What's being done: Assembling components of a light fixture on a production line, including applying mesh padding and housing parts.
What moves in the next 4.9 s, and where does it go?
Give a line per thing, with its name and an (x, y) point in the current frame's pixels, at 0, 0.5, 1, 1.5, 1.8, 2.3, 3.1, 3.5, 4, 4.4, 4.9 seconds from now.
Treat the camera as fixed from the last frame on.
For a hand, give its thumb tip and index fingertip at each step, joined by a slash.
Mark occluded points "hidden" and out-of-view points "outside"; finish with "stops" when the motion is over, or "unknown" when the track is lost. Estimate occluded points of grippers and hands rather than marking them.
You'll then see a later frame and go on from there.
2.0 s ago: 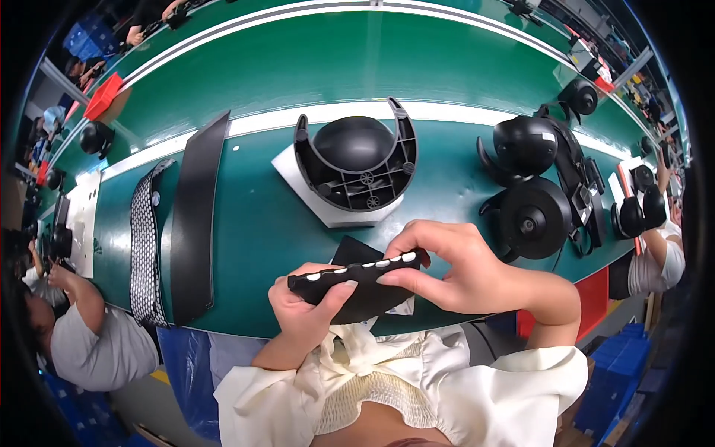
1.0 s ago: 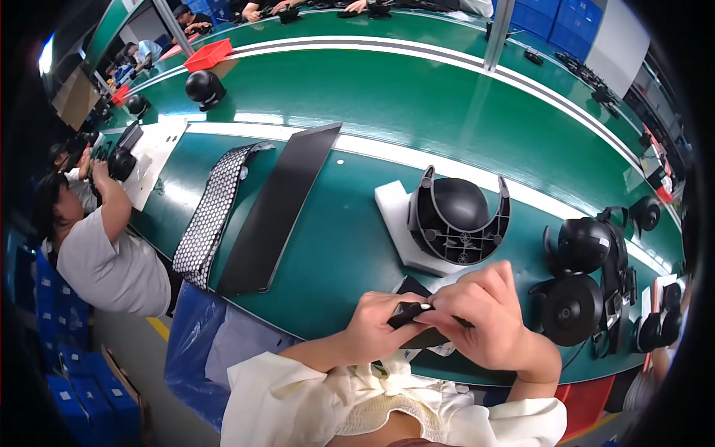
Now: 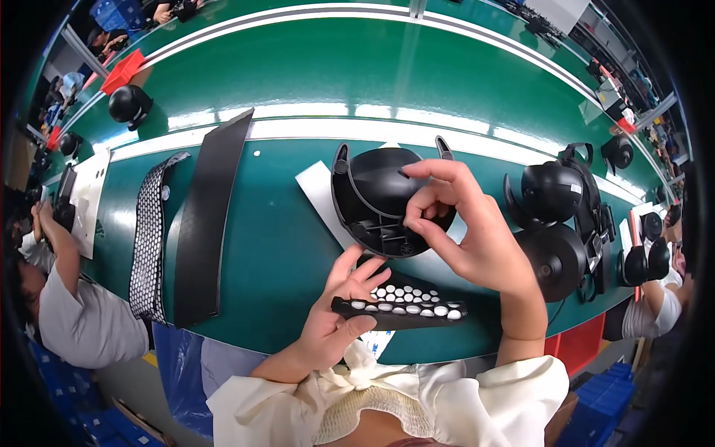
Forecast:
black round housing with horned base: (387, 199) (388, 199) (392, 196) (394, 196) (392, 198) (392, 196) (388, 194) (397, 194) (423, 144) (410, 59) (456, 75)
black sheet of adhesive pads with white dots: (390, 314) (400, 306) (394, 300) (396, 304) (417, 321) (423, 316) (417, 311) (417, 304) (417, 312) (367, 307) (223, 277)
right hand: (422, 224)/(413, 172) (419, 224)/(413, 175) (431, 242)/(406, 218) (422, 251)/(410, 220) (439, 250)/(440, 231) (426, 250)/(426, 245) (419, 258)/(419, 245) (448, 220)/(455, 214) (480, 148)/(463, 152) (401, 91)/(404, 93) (353, 99)/(347, 93)

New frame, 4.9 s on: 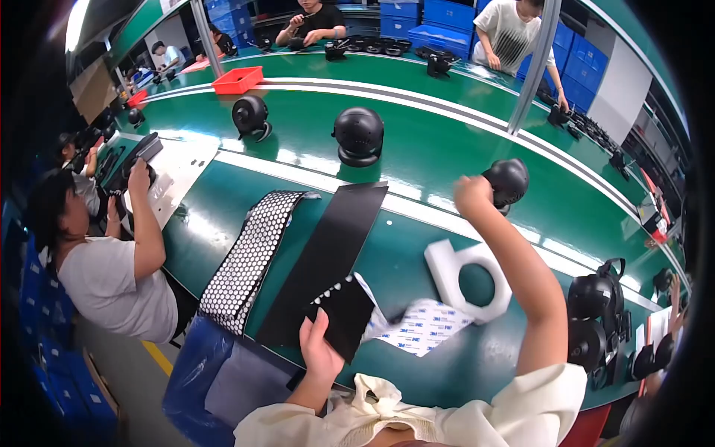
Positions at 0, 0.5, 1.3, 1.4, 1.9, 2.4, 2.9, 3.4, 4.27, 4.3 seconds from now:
black round housing with horned base: (359, 135) (372, 136) (508, 243) (506, 244) (491, 258) stops
black sheet of adhesive pads with white dots: (349, 315) (341, 318) (415, 278) (429, 278) (426, 288) (445, 307) (462, 322) (442, 326) (461, 314) (454, 312)
left hand: (321, 314)/(332, 296) (325, 306)/(340, 293) (401, 251)/(427, 249) (410, 249)/(432, 249) (403, 258)/(425, 255) (433, 290)/(432, 262) (451, 321)/(450, 309) (443, 320)/(443, 314) (443, 297)/(439, 300) (441, 295)/(437, 299)
right hand: (464, 200)/(459, 193) (365, 143)/(348, 122) (510, 257)/(531, 231) (500, 260)/(529, 232) (470, 281)/(509, 243) (509, 298)/(522, 285) (475, 323)/(483, 308) (461, 329)/(463, 317) (481, 371)/(485, 364) (481, 370)/(485, 361)

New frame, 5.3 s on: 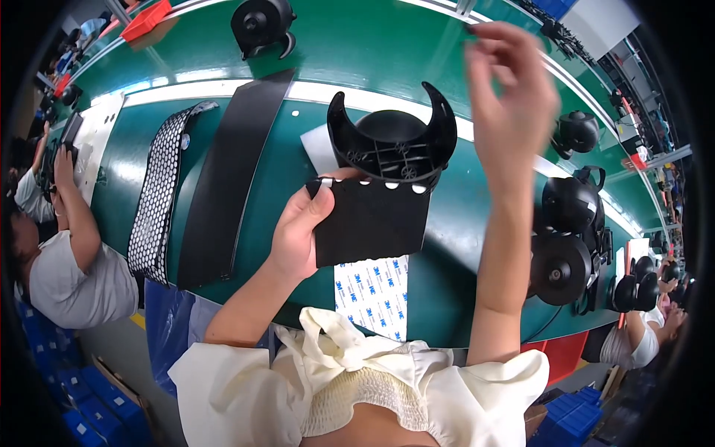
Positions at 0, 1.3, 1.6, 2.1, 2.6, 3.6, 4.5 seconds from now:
black round housing with horned base: (393, 143) (380, 173) (375, 173) (372, 172) (388, 172) (399, 165) (385, 174)
black sheet of adhesive pads with white dots: (371, 223) (395, 264) (404, 262) (403, 262) (403, 261) (396, 266) (401, 260)
small black oval pad: (470, 28) (393, 123) (382, 131) (373, 132) (406, 101) (451, 138) hidden
left hand: (321, 185)/(356, 174) (380, 283)/(359, 266) (376, 277)/(357, 265) (370, 274)/(356, 268) (370, 267)/(354, 269) (385, 285)/(361, 263) (382, 276)/(363, 264)
right hand: (465, 62)/(470, 41) (381, 158)/(397, 116) (374, 163)/(385, 126) (370, 160)/(379, 124) (402, 132)/(412, 102) (467, 164)/(461, 145) (361, 166)/(361, 148)

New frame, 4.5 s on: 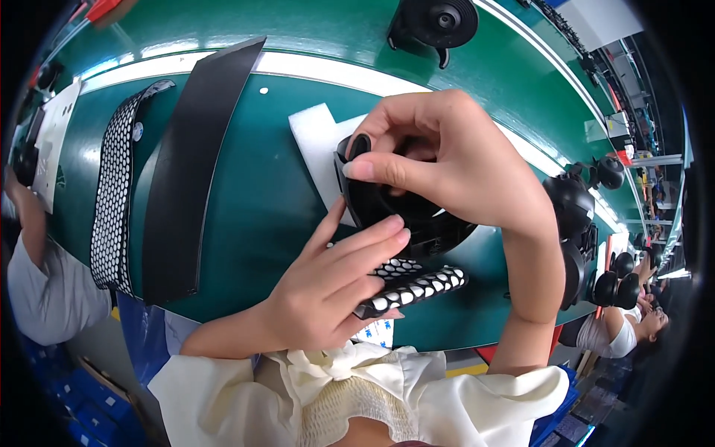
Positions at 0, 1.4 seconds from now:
black sheet of adhesive pads with white dots: (409, 286) (382, 308)
left hand: (385, 303)/(363, 290) (359, 328)/(362, 317)
right hand: (368, 172)/(367, 145) (419, 244)/(426, 183)

